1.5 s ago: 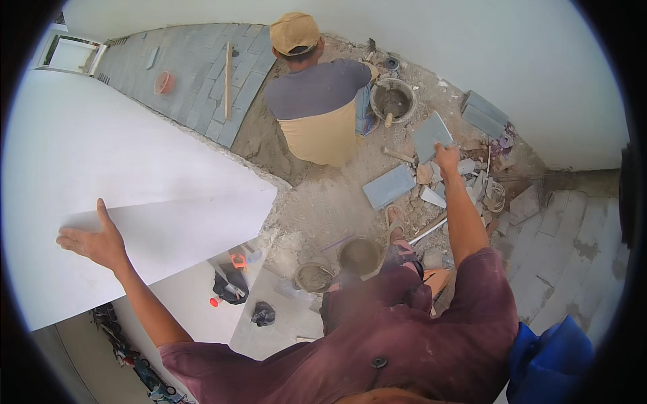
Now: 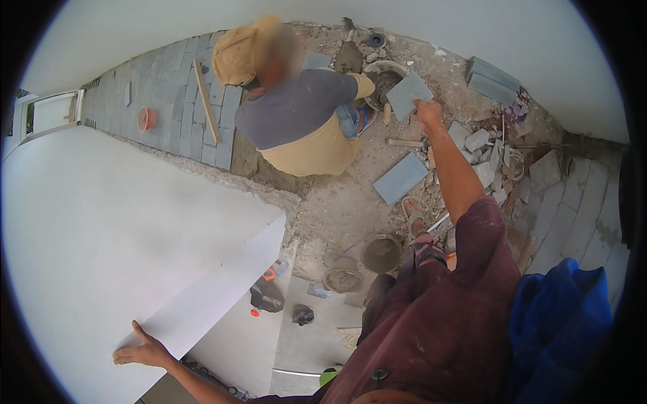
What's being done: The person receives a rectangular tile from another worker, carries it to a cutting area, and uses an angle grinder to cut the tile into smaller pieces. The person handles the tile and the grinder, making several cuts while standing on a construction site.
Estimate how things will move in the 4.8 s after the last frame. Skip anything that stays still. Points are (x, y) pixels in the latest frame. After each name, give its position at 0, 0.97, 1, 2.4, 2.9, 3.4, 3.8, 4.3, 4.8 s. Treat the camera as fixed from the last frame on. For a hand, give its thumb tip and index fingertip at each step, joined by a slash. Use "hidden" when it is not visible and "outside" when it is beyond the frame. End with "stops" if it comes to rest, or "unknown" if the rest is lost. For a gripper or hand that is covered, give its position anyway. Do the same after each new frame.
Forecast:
small square grey tile: (408, 95) (416, 107) (417, 107) (418, 204) (408, 155) (404, 158) (388, 156) stops
large rectangular grey tile: (316, 63) (316, 63) (316, 63) (316, 63) (316, 63) (316, 63) (422, 136) (421, 149) (468, 182)
right hand: (413, 97)/(416, 101) (420, 110)/(422, 111) (420, 110)/(423, 112) (425, 205)/(431, 201) (414, 157)/(414, 159) (408, 159)/(412, 163) (463, 156)/(447, 158) (447, 168)/(442, 165) (488, 202)/(486, 199)

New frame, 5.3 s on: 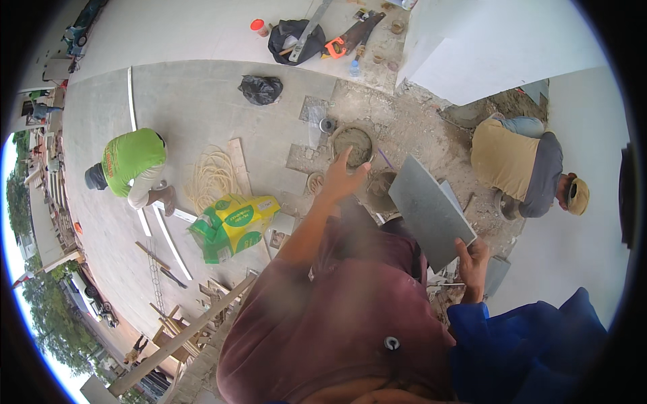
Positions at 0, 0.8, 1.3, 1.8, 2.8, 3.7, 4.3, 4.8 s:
large rectangular grey tile: (431, 212) (247, 111) (175, 100) (117, 62) (86, 73) (85, 84) (60, 124) (63, 126)
left hand: (367, 164)/(351, 146) (172, 120)/(191, 120) (140, 130)/(158, 138) (111, 81)/(124, 76) (84, 68)/(84, 64) (77, 86)/(76, 82) (61, 116)/(61, 114) (60, 122)/(60, 120)
right hand: (460, 238)/(457, 233) (265, 33)/(263, 53) (149, 50)/(158, 57) (87, 31)/(92, 45) (101, 17)/(109, 15) (64, 85)/(66, 85) (75, 77)/(78, 75) (65, 96)/(66, 95)

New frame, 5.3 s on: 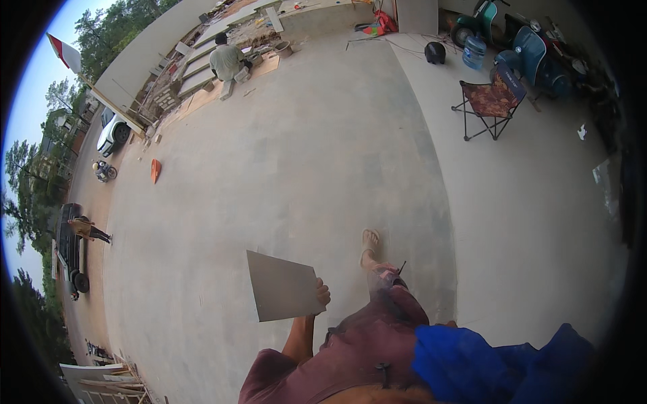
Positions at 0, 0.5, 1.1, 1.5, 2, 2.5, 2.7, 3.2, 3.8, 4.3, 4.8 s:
large rectangular grey tile: (284, 287) (280, 162) (289, 53) (294, 32) (302, 5) outside outside outside outside outside outside
left hand: (317, 282)/(321, 290) (308, 154)/(310, 157) (309, 52)/(312, 53) (311, 32)/(314, 32) (316, 6)/(318, 6) outside outside outside outside outside outside
right hand: (438, 319)/(443, 322) (399, 131)/(405, 137) (362, 76)/(368, 83) (360, 56)/(362, 60) (342, 15)/(345, 18) (343, 4)/(344, 6) outside/(345, 2) outside outside outside outside

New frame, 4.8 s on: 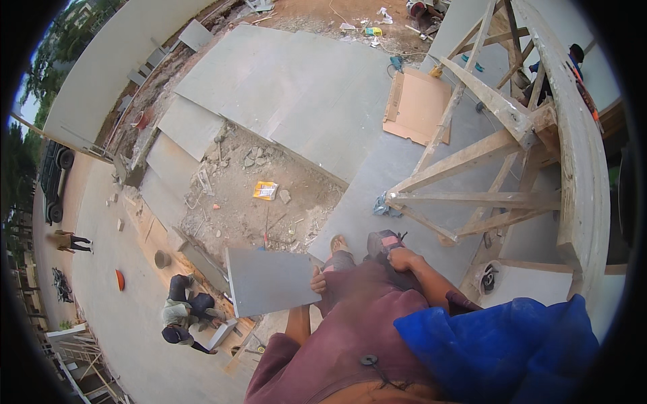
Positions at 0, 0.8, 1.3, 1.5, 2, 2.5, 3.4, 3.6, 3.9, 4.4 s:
large rectangular grey tile: (272, 281) (243, 141) (231, 55) (231, 34) (239, 18) outside outside outside outside (275, 4)
left hand: (303, 270)/(310, 278) (268, 125)/(273, 124) (251, 47)/(252, 45) (247, 27)/(249, 25) (237, 11)/(243, 15) outside outside outside outside (267, 0)/(267, 4)
right hand: (391, 265)/(392, 263) (332, 101)/(335, 106) (311, 35)/(314, 38) (300, 25)/(305, 27) (293, 13)/(295, 15) outside outside outside outside outside

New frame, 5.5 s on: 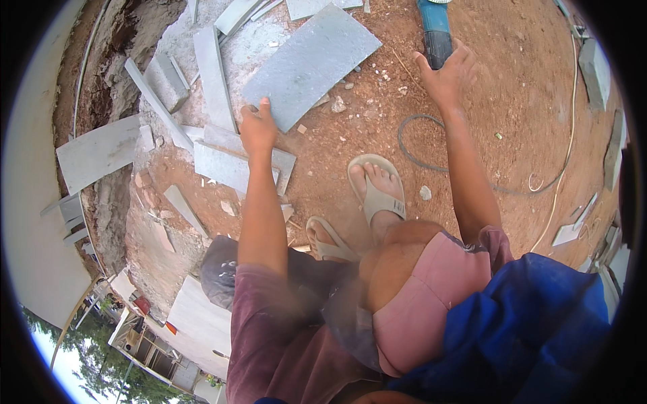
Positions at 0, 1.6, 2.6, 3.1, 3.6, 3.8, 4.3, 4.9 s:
teal angle grinder: (435, 25) (427, 85) (440, 98) (426, 88) (319, 59) (286, 64) (281, 65) (279, 66)
left hand: (265, 101)/(253, 110) (420, 136)/(399, 124) (417, 161)/(418, 162) (390, 152)/(383, 147) (313, 104)/(265, 68) (305, 103)/(268, 69) stops
right hand: (414, 55)/(453, 39) (407, 132)/(415, 123) (416, 132)/(424, 124) (410, 131)/(417, 126) (337, 106)/(349, 92) (317, 105)/(329, 95) (311, 103)/(321, 100) (307, 105)/(318, 100)

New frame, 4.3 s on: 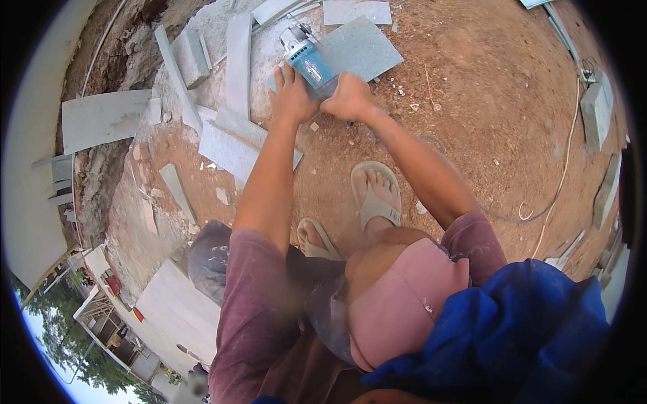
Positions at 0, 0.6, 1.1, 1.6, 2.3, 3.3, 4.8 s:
teal angle grinder: (308, 62) (307, 62) (308, 63) (308, 62) (311, 61) (311, 64) (317, 72)
right hand: (329, 103)/(338, 103) (324, 104)/(335, 102) (324, 104)/(336, 102) (325, 104)/(336, 102) (326, 104)/(337, 100) (329, 107)/(341, 104) (334, 113)/(349, 112)

